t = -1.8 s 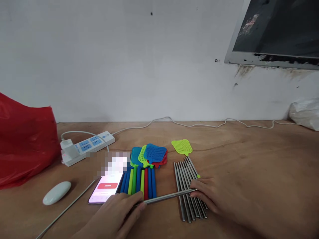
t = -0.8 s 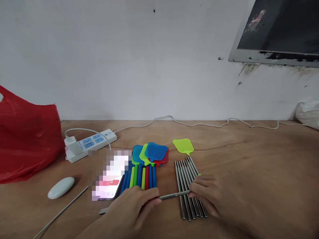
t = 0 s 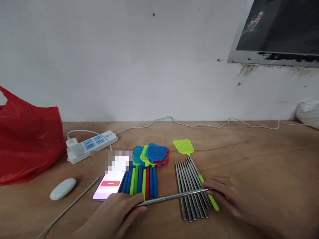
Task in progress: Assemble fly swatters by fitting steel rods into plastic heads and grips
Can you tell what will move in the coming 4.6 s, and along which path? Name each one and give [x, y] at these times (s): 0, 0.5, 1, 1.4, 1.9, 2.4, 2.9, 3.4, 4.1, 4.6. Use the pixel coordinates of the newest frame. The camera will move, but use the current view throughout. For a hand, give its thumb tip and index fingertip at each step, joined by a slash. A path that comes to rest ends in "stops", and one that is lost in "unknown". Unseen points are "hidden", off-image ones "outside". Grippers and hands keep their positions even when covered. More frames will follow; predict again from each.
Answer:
telescopic steel rod: [162, 199] [160, 192] [161, 191] [163, 190] [167, 179] [184, 178] [195, 180] [194, 182] [189, 169] [178, 174]
blue plastic grip: [155, 183] [155, 183] [155, 183] [155, 183] [155, 183] [155, 183] [155, 183] [153, 197] [160, 195] [155, 196]
left hand: [144, 205]/[141, 217] [149, 194]/[145, 203] [152, 197]/[148, 204] [158, 194]/[152, 203] [160, 191]/[151, 204] [159, 195]/[149, 208] [143, 190]/[160, 180] [159, 196]/[161, 192] [158, 198]/[171, 192] [158, 198]/[163, 193]
right hand: [209, 191]/[202, 193] [193, 186]/[195, 194] [190, 187]/[189, 192] [185, 186]/[185, 198] [182, 161]/[181, 170] [190, 151]/[190, 158] [185, 155]/[182, 163] [187, 154]/[186, 161] [195, 150]/[194, 156] [190, 153]/[190, 158]

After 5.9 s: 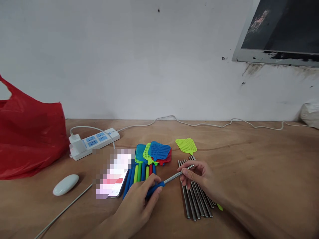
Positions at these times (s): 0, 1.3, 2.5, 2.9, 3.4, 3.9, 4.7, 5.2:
telescopic steel rod: [174, 176] [171, 179] [165, 169] [165, 169] [165, 169] [164, 170] [163, 172] [165, 174]
blue plastic grip: [154, 189] [148, 193] [143, 184] stops
blue swatter head: [159, 151] [161, 154] [192, 153] [191, 153] [192, 154] [191, 154] [187, 155] [195, 158]
left hand: [161, 188]/[162, 190] [161, 187]/[152, 204] [156, 178]/[146, 194] [155, 178]/[146, 193] [156, 177]/[146, 193] [155, 177]/[147, 193] [156, 180]/[148, 194] [156, 182]/[150, 189]
right hand: [182, 169]/[178, 171] [165, 164]/[161, 156] [198, 158]/[192, 156] [198, 158]/[191, 156] [199, 158]/[191, 157] [198, 159]/[191, 157] [198, 163]/[188, 162] [195, 147]/[192, 149]

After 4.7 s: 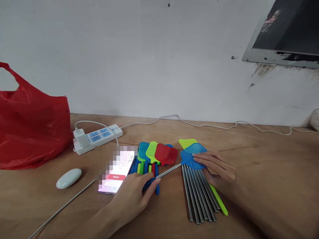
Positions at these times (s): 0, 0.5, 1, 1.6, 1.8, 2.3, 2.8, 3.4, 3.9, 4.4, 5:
telescopic steel rod: [167, 172] [168, 174] [173, 176] [180, 164] [181, 161] [209, 175] [208, 165] stops
blue plastic grip: [148, 184] [149, 184] [153, 186] [161, 177] [163, 176] hidden [236, 196] [231, 190] stops
blue swatter head: [194, 156] [201, 159] [201, 160] [207, 150] [202, 142] [184, 138] [195, 144] [190, 147] stops
telescopic steel rod: [186, 191] [186, 191] [186, 191] [186, 191] [186, 191] [186, 191] [186, 191] [186, 191] [184, 191] [188, 189] [186, 175]
left hand: [159, 179]/[150, 193] [159, 182]/[153, 188] [160, 182]/[154, 191] [156, 176]/[154, 185] [158, 178]/[155, 191] [164, 186]/[154, 200] [156, 175]/[151, 187] [159, 180]/[159, 164] [157, 180]/[159, 167] [156, 180]/[159, 168] [162, 185]/[165, 184]
right hand: [203, 165]/[194, 163] [200, 148]/[197, 150] [198, 155]/[199, 158] [212, 139]/[207, 149] [209, 144]/[192, 154] [194, 154]/[192, 166] [201, 155]/[203, 154] [199, 158]/[201, 160] [179, 182]/[187, 186] [182, 182]/[188, 188] [186, 168]/[185, 172]

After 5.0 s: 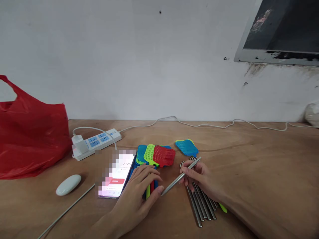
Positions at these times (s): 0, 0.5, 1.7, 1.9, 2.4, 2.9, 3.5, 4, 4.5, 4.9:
telescopic steel rod: [181, 176] [171, 177] [169, 184] [164, 182] [168, 187] [169, 196] [171, 199] [164, 200] [166, 194] [166, 193]
left hand: [160, 187]/[163, 186] [159, 186]/[158, 194] [159, 188]/[154, 198] [149, 188]/[146, 198] [149, 194]/[147, 202] [154, 199]/[153, 205] [169, 203]/[162, 213] [159, 202]/[153, 211] [159, 198]/[152, 204] [161, 196]/[153, 207]
right hand: [183, 169]/[182, 173] [185, 162]/[183, 164] [184, 179]/[184, 188] [188, 175]/[193, 186] [195, 184]/[198, 192] [193, 189]/[200, 200] [184, 197]/[190, 206] [190, 197]/[197, 210] [192, 191]/[205, 205] [197, 190]/[204, 201]

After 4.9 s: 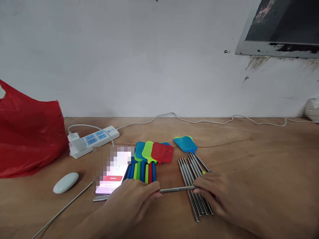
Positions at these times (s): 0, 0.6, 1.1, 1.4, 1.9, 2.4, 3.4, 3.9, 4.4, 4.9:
telescopic steel rod: [163, 191] [164, 186] [163, 185] [169, 193] [166, 188] [163, 185] [159, 178] stops
red swatter head: [162, 153] [162, 153] [162, 153] [162, 153] [162, 153] [162, 153] [181, 149] [186, 155] [187, 157] [188, 158]
left hand: [159, 192]/[151, 203] [151, 189]/[149, 195] [148, 190]/[143, 194] [164, 200]/[156, 203] [157, 194]/[155, 197] [156, 191]/[150, 201] [153, 184]/[148, 196] [153, 181]/[147, 193] [153, 182]/[149, 193] [153, 183]/[148, 195]
right hand: [195, 186]/[202, 198] [200, 182]/[202, 190] [207, 182]/[202, 190] [189, 194]/[184, 205] [187, 184]/[187, 192] [173, 162]/[167, 152] [192, 152]/[184, 151] [195, 158]/[189, 159] [197, 157]/[189, 159] [197, 159]/[190, 164]

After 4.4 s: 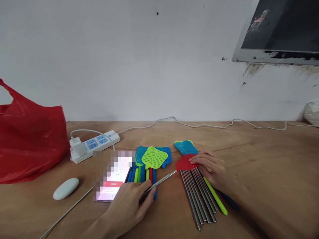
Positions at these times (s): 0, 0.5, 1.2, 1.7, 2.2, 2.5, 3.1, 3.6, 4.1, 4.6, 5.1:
telescopic steel rod: [159, 182] [159, 183] [158, 186] [158, 185] [158, 185] [158, 186] [159, 187] [166, 178] [189, 184] [189, 187] [181, 172]
red swatter head: [188, 162] [189, 163] [188, 166] [189, 164] [191, 165] [192, 166] [193, 167] [201, 150] [205, 139] [204, 140] [215, 147]
red plastic grip: [151, 176] [151, 176] [151, 176] [151, 176] [151, 176] [151, 176] [151, 176] [151, 176] [151, 176] [153, 191] [153, 191]
left hand: [155, 188]/[150, 199] [154, 189]/[149, 201] [154, 190]/[148, 204] [155, 189]/[149, 203] [155, 189]/[149, 199] [155, 190]/[150, 199] [154, 191]/[149, 202] [157, 191]/[152, 203] [154, 190]/[159, 183] [156, 196]/[158, 178] [157, 205]/[160, 181]
right hand: [198, 162]/[190, 164] [198, 164]/[191, 169] [198, 169]/[190, 174] [200, 170]/[192, 172] [194, 157]/[188, 154] [196, 159]/[189, 156] [198, 160]/[192, 159] [204, 148]/[197, 151] [194, 154]/[193, 161] [193, 156]/[192, 164] [195, 153]/[192, 161]

